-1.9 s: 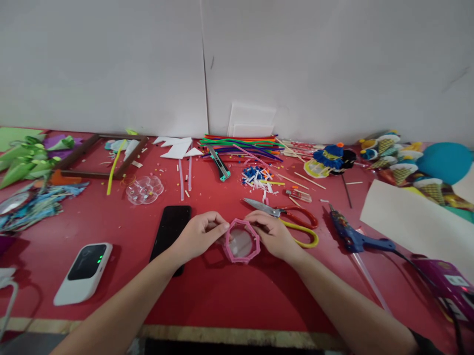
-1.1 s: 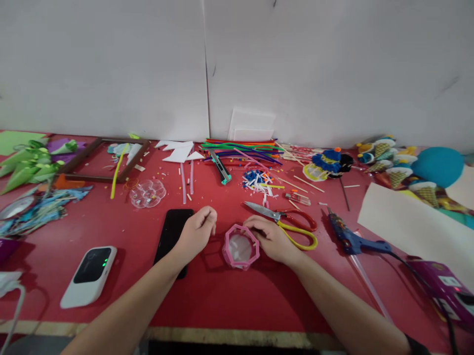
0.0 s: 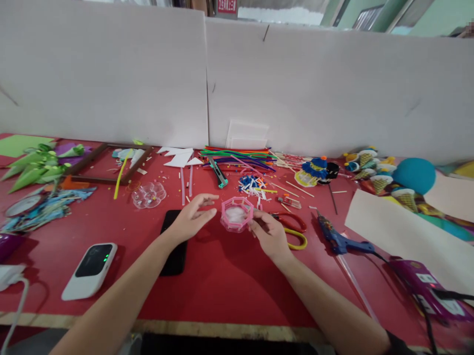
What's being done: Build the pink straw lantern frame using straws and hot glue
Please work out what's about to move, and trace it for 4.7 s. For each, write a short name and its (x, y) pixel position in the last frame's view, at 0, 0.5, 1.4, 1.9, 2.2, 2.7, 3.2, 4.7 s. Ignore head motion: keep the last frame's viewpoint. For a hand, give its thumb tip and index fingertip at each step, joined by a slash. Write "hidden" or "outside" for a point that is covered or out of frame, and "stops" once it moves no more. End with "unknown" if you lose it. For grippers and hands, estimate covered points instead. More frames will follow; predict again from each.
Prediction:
pink octagonal straw lantern frame: (237, 214) (230, 216) (232, 225) (227, 222) (228, 222) stops
left hand: (215, 210)/(217, 201) (231, 224)/(224, 202) (240, 249)/(228, 203) (238, 239)/(223, 201) (237, 241)/(224, 203) (237, 243)/(227, 203) (233, 243)/(225, 207) (238, 245)/(228, 203)
right hand: (248, 220)/(245, 220) (242, 231)/(235, 228) (241, 239)/(251, 243) (243, 238)/(237, 234) (246, 236)/(242, 233) (244, 234)/(239, 230) stops

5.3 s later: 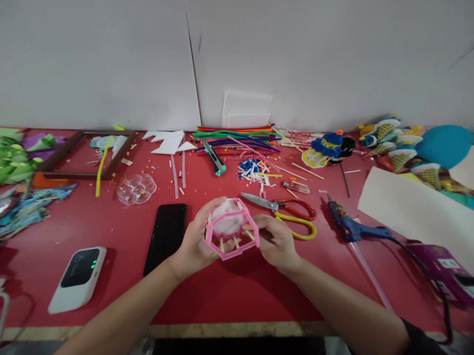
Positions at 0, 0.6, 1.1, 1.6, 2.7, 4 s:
pink octagonal straw lantern frame: (231, 229) (229, 224) (229, 222) (229, 222) (243, 222) (236, 218)
left hand: (238, 243)/(227, 202) (235, 241)/(223, 201) (240, 246)/(222, 198) (235, 237)/(223, 200) (223, 217)/(229, 222) (220, 214)/(220, 221)
right hand: (246, 231)/(243, 234) (244, 233)/(239, 230) (244, 231)/(239, 229) (244, 231)/(239, 230) (253, 215)/(250, 210) (255, 215)/(250, 210)

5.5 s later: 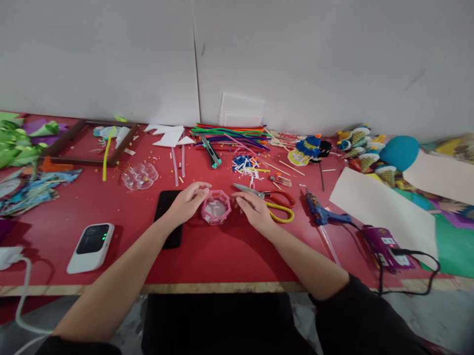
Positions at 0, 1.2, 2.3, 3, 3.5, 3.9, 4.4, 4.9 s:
left hand: (209, 190)/(212, 188) (215, 201)/(215, 193) (198, 186)/(201, 192) stops
right hand: (237, 198)/(230, 198) (236, 198)/(239, 212) (235, 139)/(236, 133) (231, 139)/(232, 133) (226, 139)/(227, 134) (221, 127)/(222, 119) (209, 140)/(209, 134) unknown

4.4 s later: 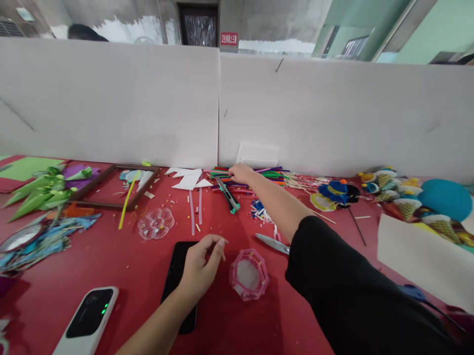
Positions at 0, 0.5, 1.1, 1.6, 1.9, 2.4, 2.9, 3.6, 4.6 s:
bunch of long pink straws: hidden hidden hidden (230, 159) (233, 153) (242, 145) (251, 135) (215, 157) (192, 238)
short wooden stick: (223, 254) (221, 253) (220, 252) (220, 254) (216, 246) hidden hidden hidden hidden
left hand: (221, 242)/(225, 249) (220, 240)/(224, 247) (218, 240)/(222, 246) (220, 239)/(222, 245) (217, 232)/(219, 239) (219, 193)/(215, 199) (218, 180)/(214, 188) (225, 160)/(228, 171) (192, 225)/(191, 219)

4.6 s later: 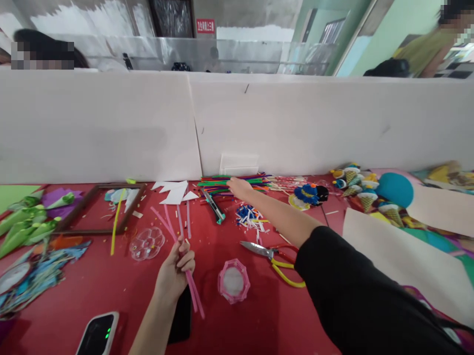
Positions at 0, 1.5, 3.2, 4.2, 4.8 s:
bunch of long pink straws: (184, 258) (190, 264) stops
left hand: (183, 245)/(181, 241) (193, 245)/(190, 246) stops
right hand: (228, 196)/(227, 189) (228, 183)/(228, 176) unknown

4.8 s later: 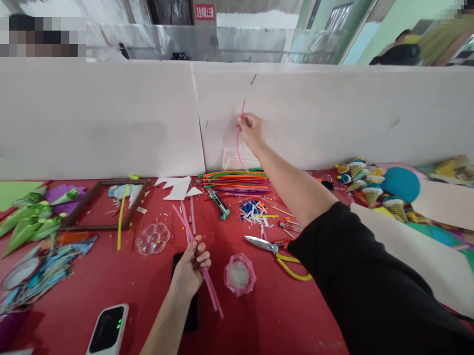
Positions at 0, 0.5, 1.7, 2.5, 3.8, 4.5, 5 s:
bunch of long pink straws: (198, 256) (198, 256) (197, 258) (223, 257) (213, 249) stops
single bent pink straw: (238, 136) (231, 178) (243, 194) hidden hidden hidden hidden
left hand: (201, 242)/(198, 239) (200, 241)/(198, 238) (203, 241)/(202, 241) (234, 277)/(233, 291) (229, 223)/(233, 219) (263, 185)/(264, 180) (274, 186)/(268, 173)
right hand: (237, 118)/(233, 121) (226, 176)/(227, 172) (257, 197)/(253, 194) (214, 245)/(223, 252) (230, 225)/(225, 223) (255, 187)/(251, 177) unknown

